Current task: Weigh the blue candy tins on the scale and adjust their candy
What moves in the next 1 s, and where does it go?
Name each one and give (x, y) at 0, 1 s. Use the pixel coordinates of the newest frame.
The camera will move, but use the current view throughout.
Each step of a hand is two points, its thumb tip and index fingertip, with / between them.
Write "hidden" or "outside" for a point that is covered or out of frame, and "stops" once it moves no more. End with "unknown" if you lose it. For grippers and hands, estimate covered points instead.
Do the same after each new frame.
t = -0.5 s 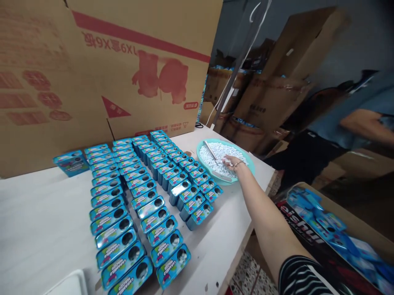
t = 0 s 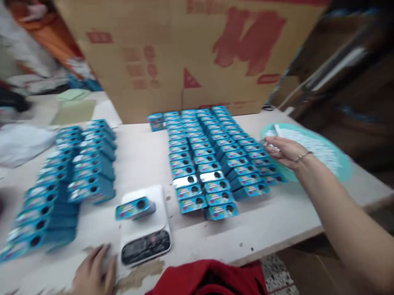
left hand: (109, 264)/(105, 251) outside/(119, 288)
right hand: (258, 141)/(260, 144) (139, 212)/(140, 210)

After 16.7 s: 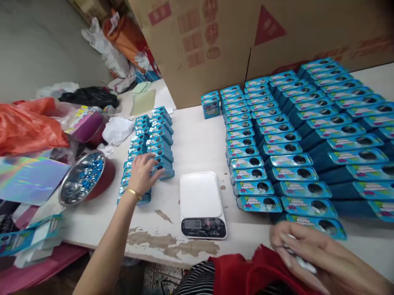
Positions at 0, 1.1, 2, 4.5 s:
blue candy tin: (158, 169) (195, 191) stops
handful of white candies: (302, 261) (254, 270) hidden hidden
left hand: (166, 168)/(162, 162) (173, 200)/(171, 192) (174, 212)/(175, 211) (176, 219)/(175, 212)
right hand: (273, 240)/(270, 253) (249, 262)/(243, 253) (203, 193)/(196, 191) (320, 140)/(316, 143)

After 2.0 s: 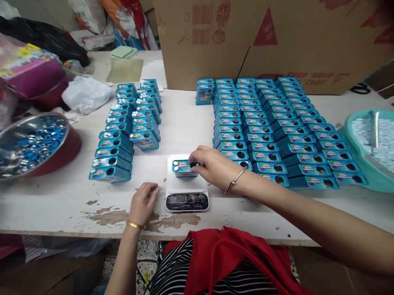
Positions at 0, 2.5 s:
right hand: (196, 166)/(189, 164) (294, 126)/(289, 129)

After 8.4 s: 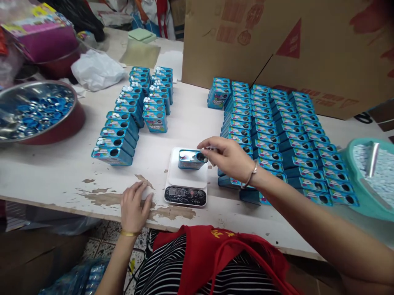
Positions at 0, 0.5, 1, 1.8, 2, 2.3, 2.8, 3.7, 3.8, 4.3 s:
blue candy tin: (192, 159) (192, 159) (192, 159) (197, 154) (199, 155) (199, 155) (199, 155) (207, 103) (211, 101) (226, 94)
handful of white candies: hidden (232, 169) (225, 174) (215, 181) (209, 192) (219, 203) (226, 216) (223, 212) stops
left hand: (151, 195)/(148, 185) (151, 195)/(148, 185) (160, 178)/(158, 167) (194, 156)/(193, 157) (214, 181)/(217, 177) (183, 159)/(185, 151) (198, 166)/(194, 141) (204, 108)/(205, 100) (209, 105)/(211, 96) (189, 108)/(186, 98)
right hand: (202, 151)/(198, 151) (221, 159)/(217, 158) (209, 157)/(206, 158) (211, 169)/(209, 175) (209, 176)/(204, 183) (215, 191)/(208, 193) (221, 203)/(212, 204) (218, 198)/(209, 205) (219, 197)/(210, 204) (216, 198)/(210, 208)

